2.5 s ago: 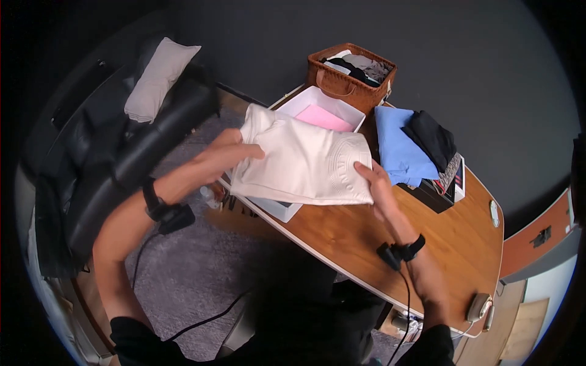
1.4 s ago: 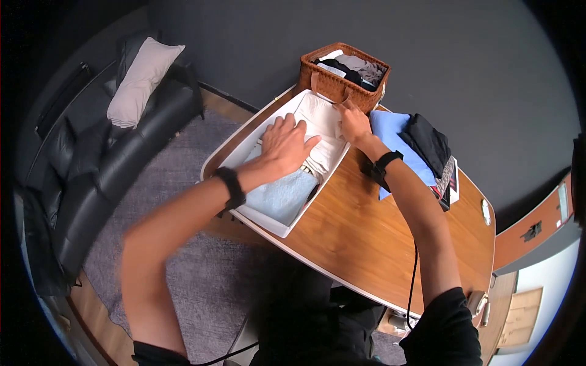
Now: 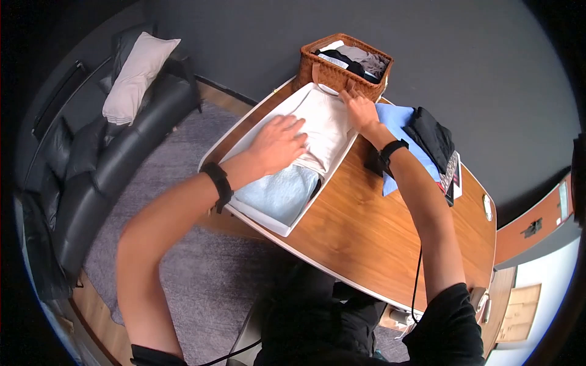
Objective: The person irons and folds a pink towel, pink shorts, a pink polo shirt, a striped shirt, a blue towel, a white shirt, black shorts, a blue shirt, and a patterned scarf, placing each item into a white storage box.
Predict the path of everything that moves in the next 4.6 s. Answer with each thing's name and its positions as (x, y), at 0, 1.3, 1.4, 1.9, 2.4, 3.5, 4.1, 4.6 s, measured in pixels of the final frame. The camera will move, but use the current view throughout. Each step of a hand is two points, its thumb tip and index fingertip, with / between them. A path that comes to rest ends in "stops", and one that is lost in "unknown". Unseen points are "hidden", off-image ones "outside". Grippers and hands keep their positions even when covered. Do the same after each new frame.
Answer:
white folded shirt: (319, 128) (314, 139) (314, 140) (315, 143) (318, 135) (277, 119) stops
black shorts: (430, 137) (430, 137) (430, 137) (430, 137) (430, 137) (435, 139) (454, 135) (469, 248)
left hand: (301, 147)/(302, 130) (322, 178)/(297, 135) unknown
right hand: (345, 105)/(343, 98) (314, 133)/(327, 118) (315, 132)/(329, 120) (302, 125)/(304, 111) (362, 140)/(368, 129) (421, 307)/(417, 298) (425, 322)/(423, 314) (474, 304)/(472, 280)

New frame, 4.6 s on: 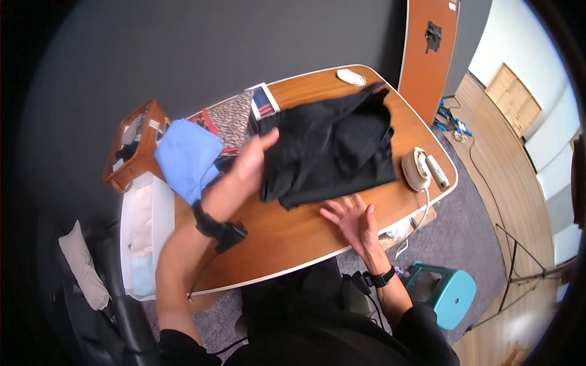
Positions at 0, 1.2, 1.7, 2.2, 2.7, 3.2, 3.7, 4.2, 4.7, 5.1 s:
black shorts: (330, 148) (314, 195) (302, 208) (312, 209) (324, 201) (318, 202) (302, 204) (304, 205) (313, 194) (313, 194)
beige handheld iron: (419, 169) (419, 169) (419, 169) (419, 169) (419, 169) (419, 169) (419, 169) (419, 169) (415, 170) (358, 193)
left hand: (280, 134)/(290, 133) (266, 200)/(273, 193) (250, 246)/(246, 222) (309, 198)/(309, 164) (317, 162)/(310, 155) (278, 190)/(270, 168) (284, 252)/(288, 226) (312, 255)/(305, 228) (304, 258)/(311, 234) (327, 245)/(334, 221)
right hand: (371, 206)/(346, 183) (371, 201)/(365, 183) (344, 207)/(346, 184) (360, 195)/(381, 170) (371, 176)/(378, 160) (364, 158)/(369, 150) (343, 214)/(351, 185) (368, 168)/(373, 146) (425, 172)/(430, 158) (374, 198)/(374, 172)

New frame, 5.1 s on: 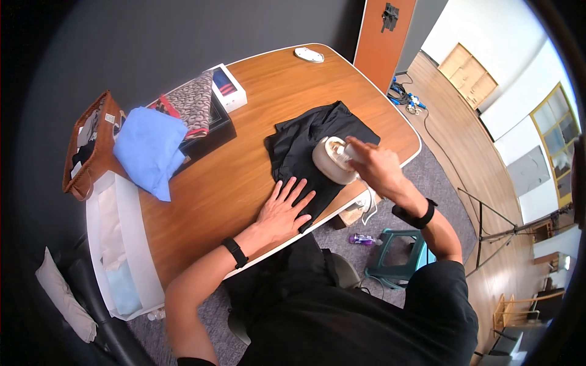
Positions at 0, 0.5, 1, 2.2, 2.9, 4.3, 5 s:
beige handheld iron: (335, 160) (339, 163) (351, 151) (343, 129) (344, 106) (295, 144) (307, 102)
left hand: (309, 217)/(312, 192) (304, 248)/(319, 207) (300, 247)/(320, 208) unknown
right hand: (352, 162)/(349, 138) (354, 162)/(349, 141) (364, 150)/(361, 133) (351, 123)/(346, 112) (353, 105)/(346, 88) (303, 141)/(291, 124) (315, 101)/(309, 86)

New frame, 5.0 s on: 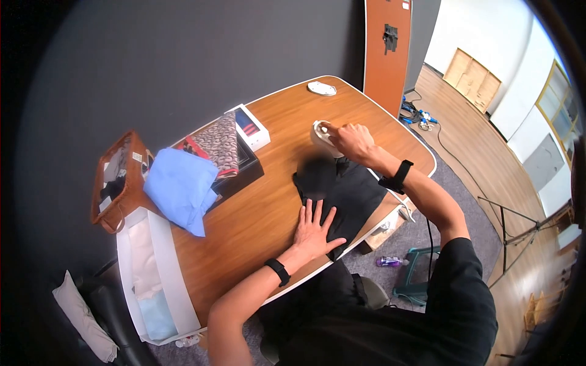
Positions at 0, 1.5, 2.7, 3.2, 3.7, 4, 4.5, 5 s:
beige handheld iron: (327, 138) (329, 221) (359, 204) (394, 175) (407, 170) (383, 179) (423, 172) (400, 177)
left hand: (344, 241)/(333, 207) (321, 262)/(314, 241) (337, 245)/(336, 230) (309, 249)/(313, 237) (293, 232)/(294, 223) (367, 245)/(371, 213) (371, 231)/(383, 212) (314, 214)/(322, 201)
right hand: (334, 136)/(327, 123) (341, 223)/(327, 203) (370, 210)/(366, 189) (404, 169)/(401, 158) (414, 168)/(412, 154) (395, 177)/(390, 162) (431, 176)/(431, 158) (408, 178)/(404, 162)

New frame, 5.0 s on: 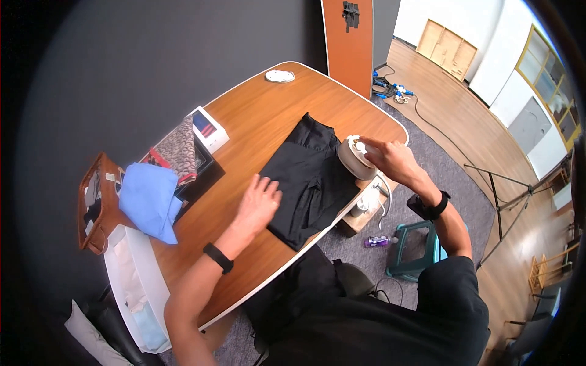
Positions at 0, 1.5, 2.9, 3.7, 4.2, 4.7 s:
black shorts: (305, 183) (297, 181) (291, 218) (278, 197) (269, 196) (274, 195)
beige handheld iron: (358, 157) (363, 129) stops
left hand: (274, 207)/(281, 192) (253, 210)/(264, 196) (256, 253)/(275, 242) (244, 207)/(243, 217) (238, 198)/(233, 188) (269, 195)/(238, 175)
right hand: (369, 156)/(363, 141) (355, 126)/(366, 104) (332, 244)/(306, 232) (311, 195)/(316, 196) (296, 192)/(295, 172) (286, 211)/(292, 181)

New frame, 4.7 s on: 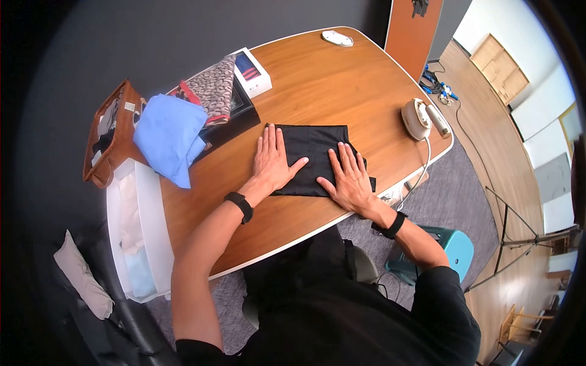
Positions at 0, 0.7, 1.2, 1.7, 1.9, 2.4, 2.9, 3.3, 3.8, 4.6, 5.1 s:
black shorts: (311, 160) (323, 153) (325, 147) (325, 152) (326, 152) (328, 144) (339, 161) (336, 159) (336, 159) (342, 163) (349, 156)
beige handheld iron: (419, 119) (417, 119) (358, 146) (373, 137) (391, 127) (387, 134) (381, 145) (378, 155) (371, 138) (381, 146) (411, 208)
left hand: (304, 158)/(276, 128) (336, 196)/(336, 170) (331, 200)/(336, 179) (333, 201)/(330, 199) (333, 204)/(332, 198) (337, 190)/(344, 171) (324, 187)/(334, 178) (346, 209)/(349, 175) (344, 209)/(352, 180) (337, 204)/(353, 180) (310, 162)/(336, 159)
right hand: (320, 180)/(334, 150) (422, 116)/(426, 109) (373, 153)/(368, 127) (386, 139)/(380, 118) (403, 134)/(402, 112) (405, 143)/(402, 118) (397, 154)/(391, 127) (391, 160)/(386, 137) (383, 140)/(375, 118) (394, 150)/(388, 129) (425, 212)/(414, 189)

